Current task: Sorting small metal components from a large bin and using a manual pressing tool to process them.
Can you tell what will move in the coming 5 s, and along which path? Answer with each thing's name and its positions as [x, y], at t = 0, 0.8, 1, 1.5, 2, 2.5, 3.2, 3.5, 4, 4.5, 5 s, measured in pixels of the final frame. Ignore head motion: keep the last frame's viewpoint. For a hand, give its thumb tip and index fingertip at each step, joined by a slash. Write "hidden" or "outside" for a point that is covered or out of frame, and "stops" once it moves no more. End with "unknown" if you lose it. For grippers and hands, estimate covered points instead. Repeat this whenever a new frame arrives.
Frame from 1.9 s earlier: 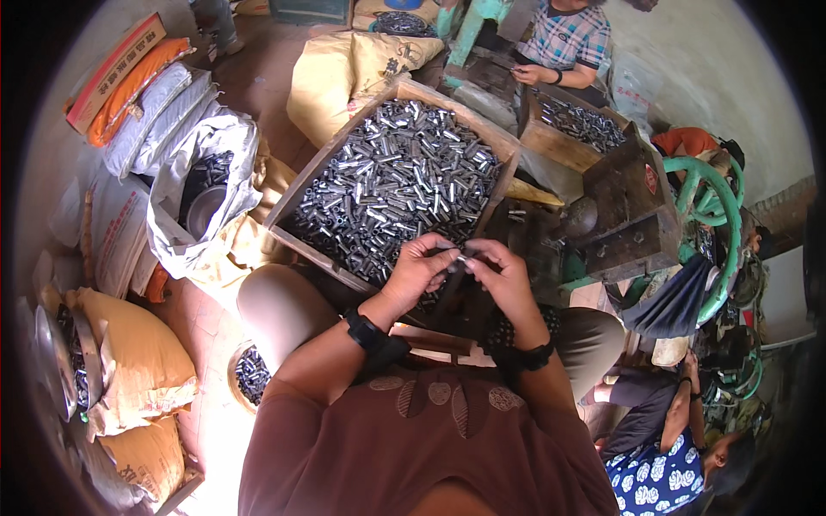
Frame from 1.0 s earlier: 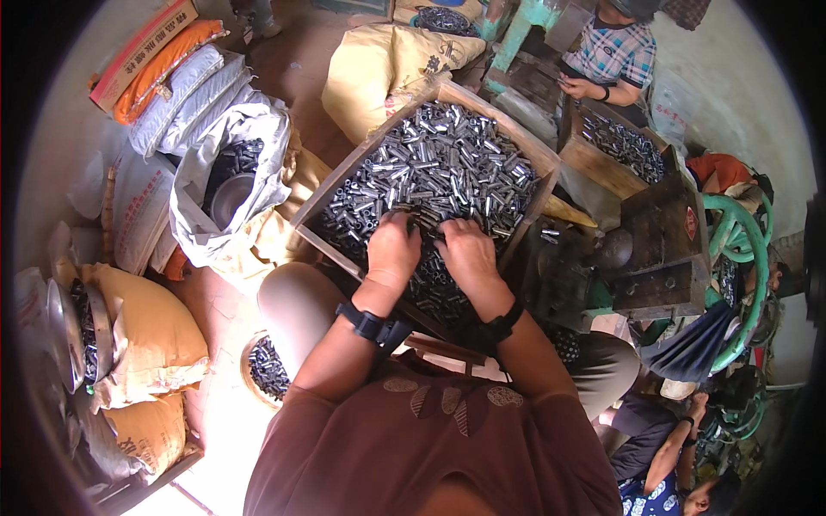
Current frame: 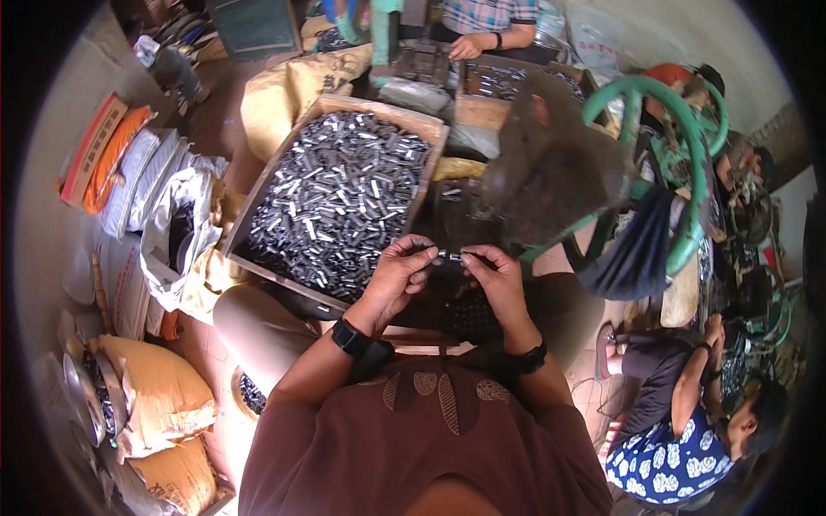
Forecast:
green press handwheel with dark cloth wrap: [639, 187] [639, 187] [639, 187] [650, 184] [655, 179] [656, 179] [646, 174] [648, 175] [632, 179] stops
small metal cylinder: [448, 255] [486, 287] [485, 278] [461, 213] [466, 215] [450, 223] [461, 216] [464, 215] hidden hidden hidden
small metal cylinder: hidden hidden hidden hidden hidden hidden hidden hidden hidden [367, 227] [394, 242]
left hand: [432, 251]/[432, 247] [478, 291]/[482, 276] [472, 279]/[471, 271] [451, 214]/[451, 210] [467, 216]/[464, 211] [435, 221]/[437, 207] [465, 216]/[464, 212] [461, 216]/[458, 207] [355, 261]/[356, 248] [359, 231]/[355, 218] [375, 245]/[378, 242]
right hand: [467, 258]/[464, 253] [498, 285]/[492, 279] [503, 282]/[501, 277] [635, 257]/[644, 253] [675, 221]/[686, 217] [680, 214]/[693, 213] [663, 236]/[679, 241] [669, 233]/[687, 238] [379, 241]/[367, 231] [377, 230]/[377, 219] [404, 238]/[407, 235]

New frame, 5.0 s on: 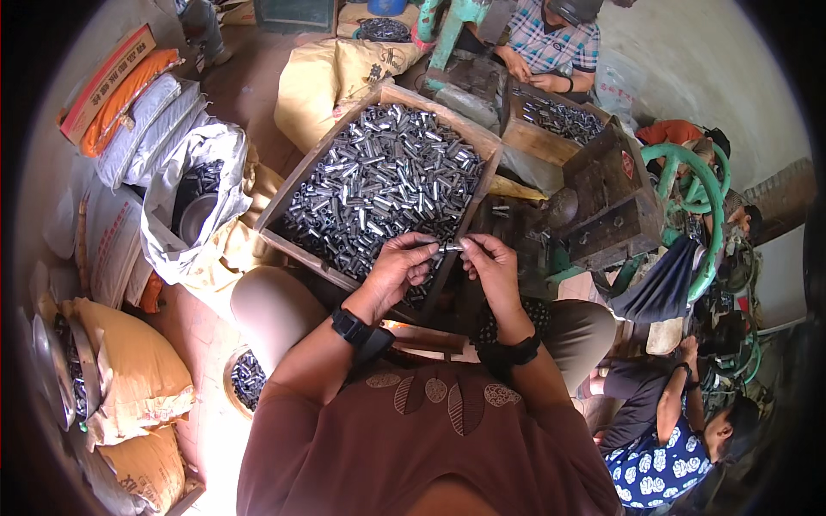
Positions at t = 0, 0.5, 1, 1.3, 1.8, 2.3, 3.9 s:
left hand: [433, 246]/[434, 244] [436, 252]/[437, 245] [440, 256]/[440, 251] [436, 254]/[436, 249] [437, 250]/[436, 247] [443, 263]/[443, 257] [431, 254]/[431, 240]
right hand: [463, 244]/[462, 242] [465, 237]/[463, 247] [465, 252]/[462, 250] [456, 258]/[453, 249] [462, 246]/[459, 252] [461, 254]/[460, 258] [469, 247]/[468, 236]

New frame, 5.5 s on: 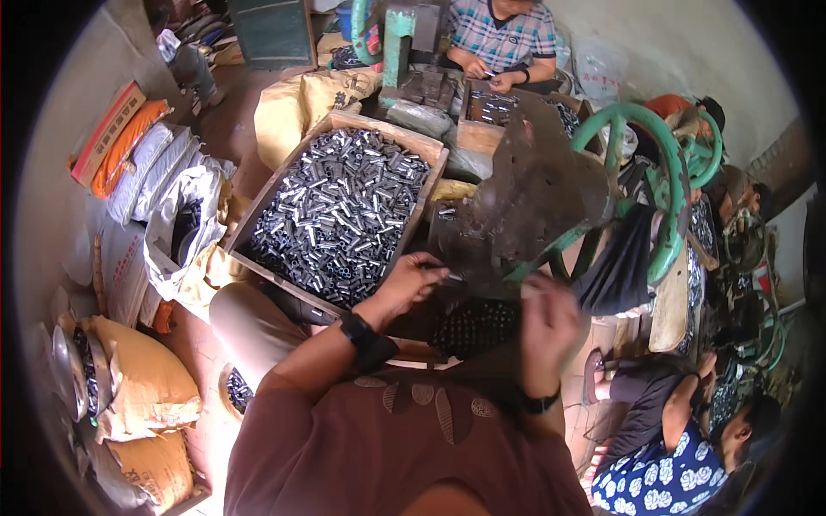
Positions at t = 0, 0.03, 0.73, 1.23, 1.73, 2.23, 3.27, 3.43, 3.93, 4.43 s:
green press handwheel with dark cloth wrap: [623, 206] [623, 206] [639, 201] [635, 200] [638, 201] [631, 196] [631, 206] stops
small metal cylinder: [453, 276] [447, 269] [464, 235] [462, 235] [464, 236] [459, 234] hidden hidden hidden hidden
left hand: [446, 272]/[444, 268] [440, 265]/[437, 262] [459, 236]/[456, 233] [454, 231]/[451, 227] [459, 232]/[460, 231] [454, 230]/[452, 220] [380, 264]/[378, 261] [380, 262]/[374, 255] [373, 246]/[372, 243] [380, 251]/[380, 247]
right hand: [532, 296]/[544, 285] [562, 295]/[580, 283] [662, 232]/[686, 227] [649, 252]/[675, 254] [664, 232]/[681, 232] [656, 249]/[685, 261] [394, 243]/[402, 235] [401, 249]/[407, 239] [396, 248]/[398, 245] [402, 249]/[401, 244]

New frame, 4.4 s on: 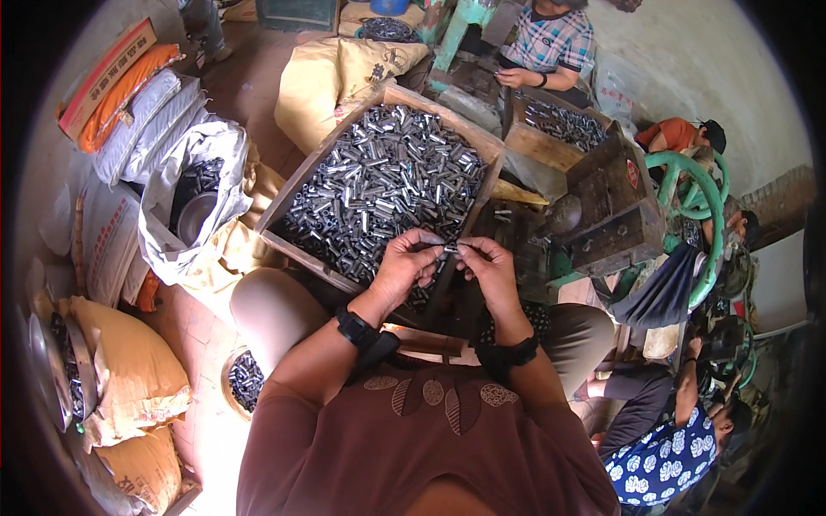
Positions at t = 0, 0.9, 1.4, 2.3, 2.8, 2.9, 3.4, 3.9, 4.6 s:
small metal cylinder: [450, 249] hidden hidden [533, 286] [525, 286] [524, 286] [515, 275] [502, 231] [504, 236]
left hand: [441, 249]/[440, 244] [383, 235]/[378, 240] [380, 251]/[372, 239] [524, 284]/[530, 280] [514, 287]/[516, 279] [515, 287]/[518, 277] [511, 273]/[508, 267] [494, 231]/[493, 227] [500, 234]/[497, 228]
right hand: [463, 248]/[459, 242] [401, 241]/[408, 227] [419, 238]/[423, 226] [544, 288]/[540, 282] [539, 288]/[535, 284] [536, 288]/[533, 284] [602, 304]/[608, 295] [661, 288]/[673, 289] [667, 285]/[680, 290]

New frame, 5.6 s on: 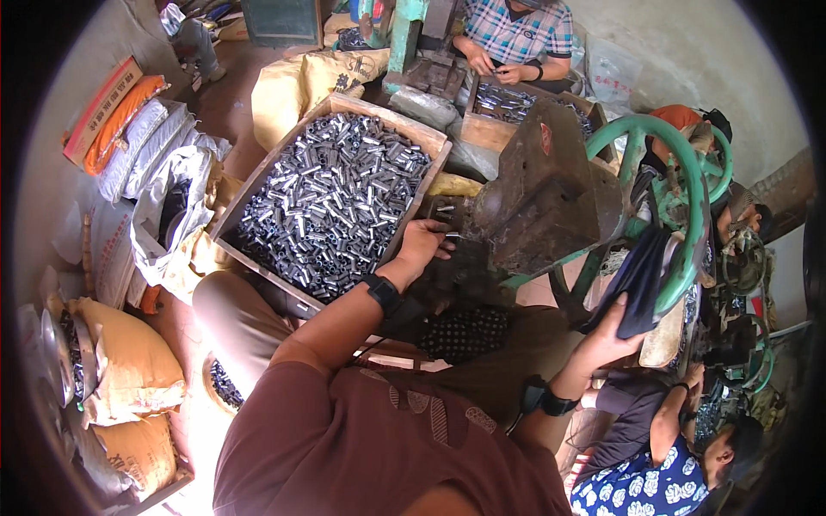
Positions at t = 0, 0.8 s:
right hand: [621, 296]/[642, 299] [670, 253]/[681, 247]

